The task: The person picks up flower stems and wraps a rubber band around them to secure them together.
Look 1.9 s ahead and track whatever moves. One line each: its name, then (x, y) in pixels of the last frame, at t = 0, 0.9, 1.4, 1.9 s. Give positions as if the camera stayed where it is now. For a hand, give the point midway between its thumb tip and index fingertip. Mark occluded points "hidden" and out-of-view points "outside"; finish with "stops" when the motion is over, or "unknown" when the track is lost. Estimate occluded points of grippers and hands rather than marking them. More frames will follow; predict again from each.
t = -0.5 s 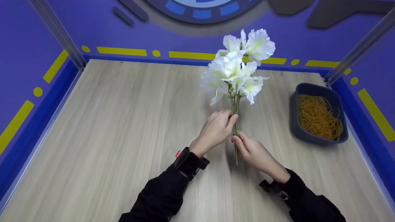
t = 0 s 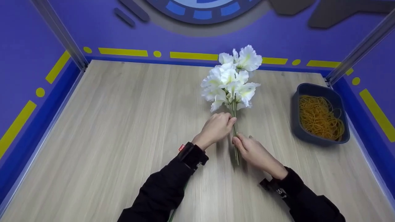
bunch of white flowers: (233, 98) (232, 108) stops
left hand: (235, 124) (232, 131) stops

